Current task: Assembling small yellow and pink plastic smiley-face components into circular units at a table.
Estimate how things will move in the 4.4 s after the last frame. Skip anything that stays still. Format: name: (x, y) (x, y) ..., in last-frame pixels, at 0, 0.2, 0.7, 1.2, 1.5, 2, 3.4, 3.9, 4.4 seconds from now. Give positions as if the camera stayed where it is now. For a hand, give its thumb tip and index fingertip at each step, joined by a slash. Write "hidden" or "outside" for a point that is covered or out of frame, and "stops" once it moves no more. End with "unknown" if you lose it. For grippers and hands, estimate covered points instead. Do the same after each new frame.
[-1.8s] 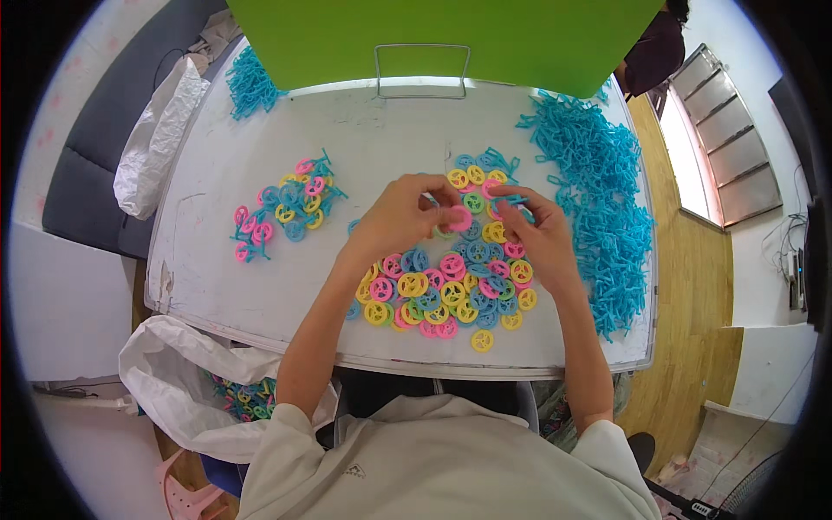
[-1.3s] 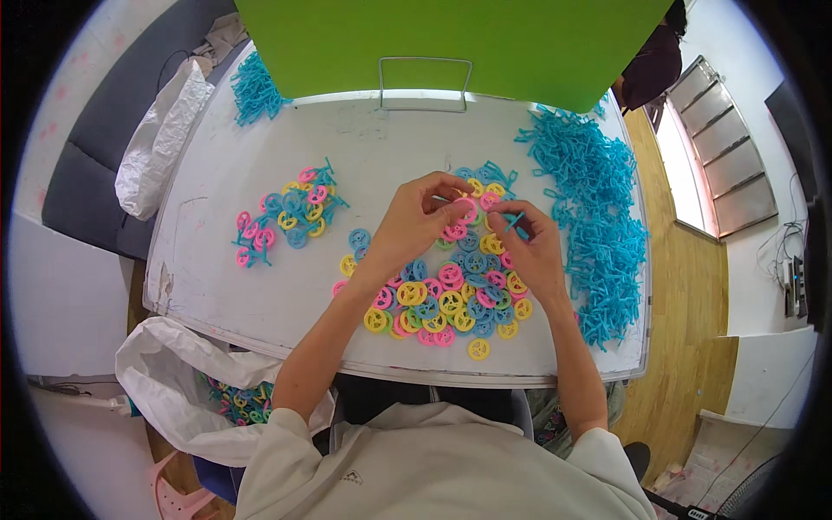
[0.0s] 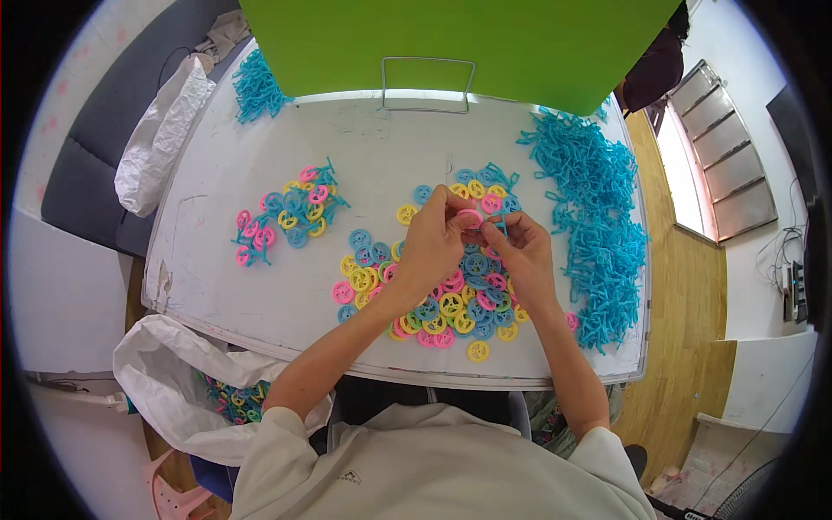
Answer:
teal plastic toy bike frame: hidden hidden hidden hidden hidden hidden (558, 204) (548, 191) (507, 215)
pink plastic wheel: hidden hidden hidden hidden hidden hidden hidden (468, 201) (481, 215)
left hand: (468, 212)/(465, 210) (470, 211)/(467, 209) (472, 210)/(474, 205) (476, 207)/(487, 197) (472, 210)/(483, 199) (471, 208)/(478, 196) (401, 190)/(407, 176) (471, 203)/(468, 199) (483, 207)/(485, 209)
right hand: (486, 225)/(487, 223) (489, 225)/(488, 222) (495, 222)/(489, 212) (497, 218)/(496, 210) (494, 219)/(497, 214) (490, 220)/(494, 221) (558, 223)/(565, 202) (551, 211)/(560, 181) (504, 231)/(506, 202)

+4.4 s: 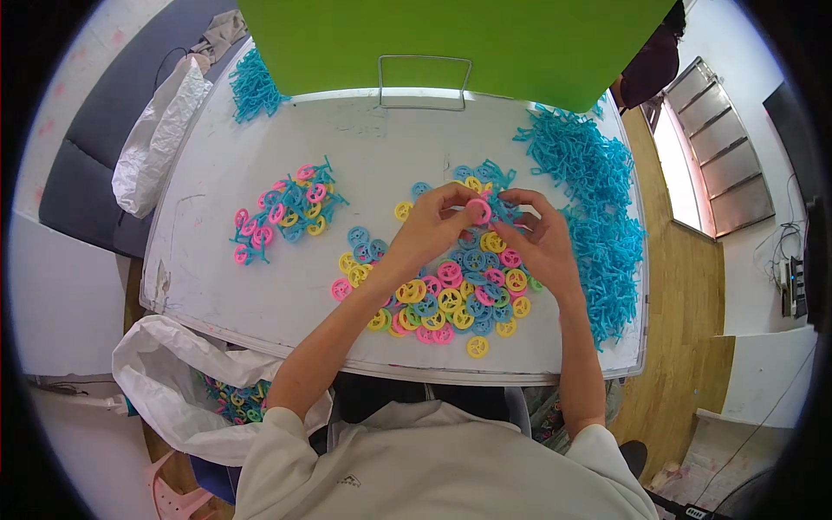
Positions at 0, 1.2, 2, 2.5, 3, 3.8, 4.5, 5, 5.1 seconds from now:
pink plastic wheel: (478, 211) (479, 206) (476, 212) (473, 211) (478, 206) (478, 211) (503, 214) (510, 222) (511, 224)
left hand: (481, 203)/(483, 205) (484, 202)/(488, 197) (466, 211)/(482, 202) (463, 210)/(481, 200) (471, 204)/(476, 196) (470, 205)/(476, 199) (454, 205)/(457, 193) (470, 202)/(467, 205) (469, 199)/(467, 204)
right hand: (501, 227)/(503, 198) (506, 211)/(503, 203) (495, 218)/(493, 216) (494, 219)/(489, 217) (494, 219)/(498, 198) (490, 222)/(494, 213) (512, 213)/(510, 195) (492, 228)/(495, 212) (491, 227)/(493, 214)

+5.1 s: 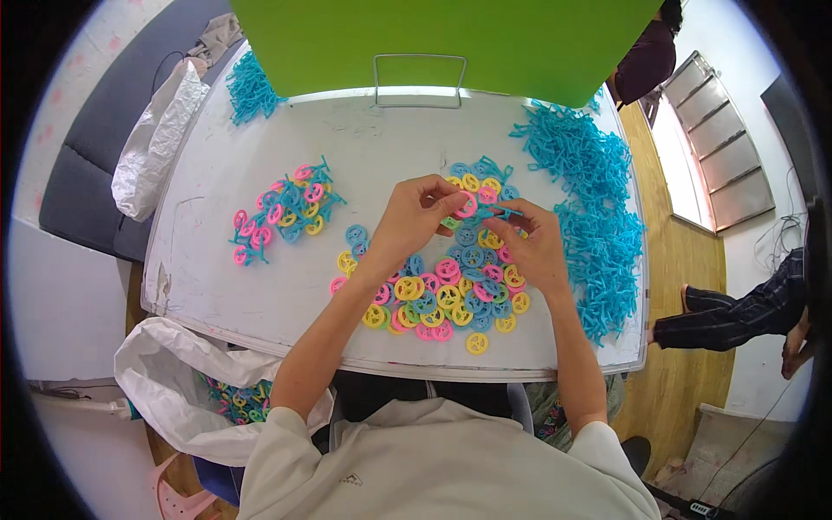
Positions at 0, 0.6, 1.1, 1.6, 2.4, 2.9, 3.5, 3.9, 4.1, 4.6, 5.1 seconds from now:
teal plastic toy bike frame: (498, 212) (487, 220) (496, 215) (499, 208) (500, 212) (473, 196) hidden hidden hidden hidden hidden
pink plastic wheel: (508, 220) (516, 229) (519, 228) hidden hidden (484, 213) hidden hidden hidden hidden hidden
pink plastic wheel: (465, 204) (463, 208) (468, 207) (474, 204) (480, 203) (451, 183) hidden hidden hidden hidden hidden
teal plastic toy bike frame: hidden hidden hidden hidden hidden hidden (570, 214) (555, 194) (516, 198) (494, 205) (490, 211)
blue plastic wheel: hidden (416, 188) (416, 188) (416, 188) (416, 188) (416, 188) (416, 188) (416, 191) (445, 185) (464, 193) (467, 200)
left hand: (466, 195)/(464, 201) (464, 200)/(462, 205) (462, 199)/(464, 202) (470, 201)/(474, 197) (474, 203)/(482, 191) (445, 175)/(456, 169) (295, 158)/(299, 145) (418, 192)/(418, 176) (445, 187)/(440, 177) (465, 183)/(466, 185) (467, 192)/(465, 194)
right hand: (488, 224)/(490, 210) (494, 228)/(490, 212) (492, 228)/(491, 214) (496, 218)/(497, 203) (492, 217)/(496, 198) (537, 190)/(537, 169) (560, 214)/(563, 206) (563, 184)/(562, 182) (529, 192)/(526, 192) (498, 204)/(499, 200) (489, 219)/(490, 202)

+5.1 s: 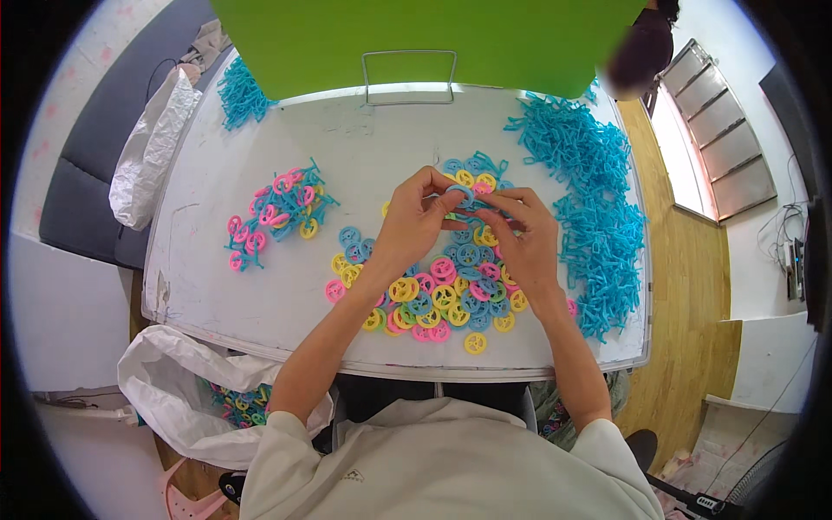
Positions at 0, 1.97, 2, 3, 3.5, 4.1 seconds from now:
teal plastic toy bike frame: (484, 208) (480, 206) (480, 207) (474, 211) (496, 204) (498, 191)
left hand: (459, 189)/(457, 191) (459, 201)/(462, 189) (459, 201)/(462, 189) (456, 200)/(458, 192) (463, 207)/(468, 190) (479, 212)/(474, 200)
right hand: (483, 215)/(483, 199) (485, 208)/(485, 205) (484, 209)/(483, 208) (477, 214)/(480, 210) (492, 212)/(494, 196) (517, 193)/(512, 169)

